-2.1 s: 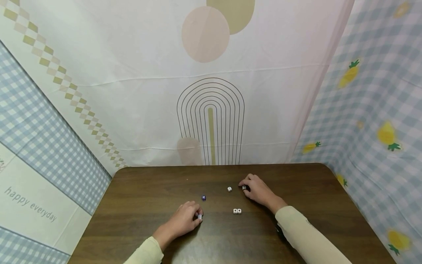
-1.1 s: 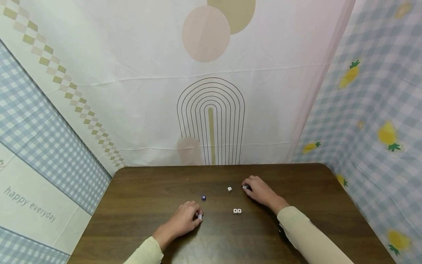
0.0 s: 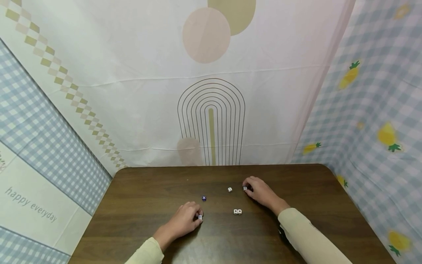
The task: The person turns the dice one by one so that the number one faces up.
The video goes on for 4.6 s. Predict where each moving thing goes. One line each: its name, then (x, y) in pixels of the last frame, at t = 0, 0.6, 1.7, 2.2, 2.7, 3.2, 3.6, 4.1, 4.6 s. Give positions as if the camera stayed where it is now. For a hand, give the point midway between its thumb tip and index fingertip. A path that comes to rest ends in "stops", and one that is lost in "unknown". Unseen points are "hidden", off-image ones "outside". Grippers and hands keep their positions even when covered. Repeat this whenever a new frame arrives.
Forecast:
white die: (245, 188) (245, 189) (246, 189) (246, 190) (247, 194) (247, 206) (245, 211) stops
right hand: (245, 189) (246, 189) (247, 190) (247, 190) (248, 195) (247, 206) (247, 210) stops

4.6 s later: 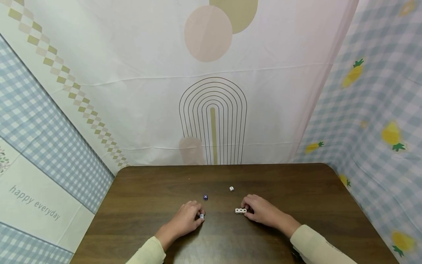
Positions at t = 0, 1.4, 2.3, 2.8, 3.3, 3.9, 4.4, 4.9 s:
right hand: (245, 211) (231, 189) stops

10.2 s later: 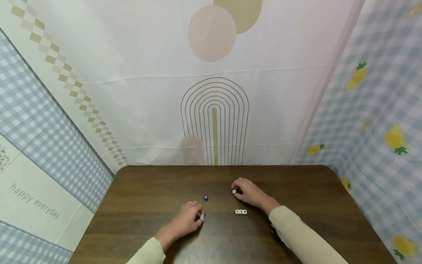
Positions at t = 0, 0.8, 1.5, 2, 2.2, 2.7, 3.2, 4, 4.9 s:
white die: (234, 191) (234, 191) (235, 192) (235, 192) (236, 192) (246, 194) (252, 203) (251, 212) (249, 212)
right hand: (235, 192) (235, 192) (233, 192) (235, 193) (237, 192) (246, 195) (252, 204) (250, 212) (249, 212)

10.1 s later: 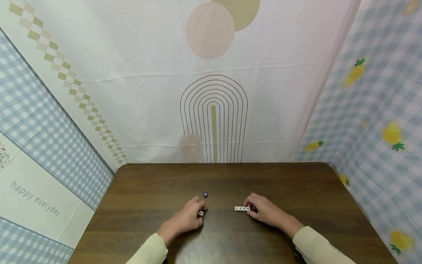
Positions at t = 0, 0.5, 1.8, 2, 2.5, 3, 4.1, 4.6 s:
white die: (201, 213) (202, 213) (230, 209) stops
left hand: (205, 214) (204, 215) (232, 210) (233, 210) (235, 210) (236, 210) (230, 196) (208, 193)

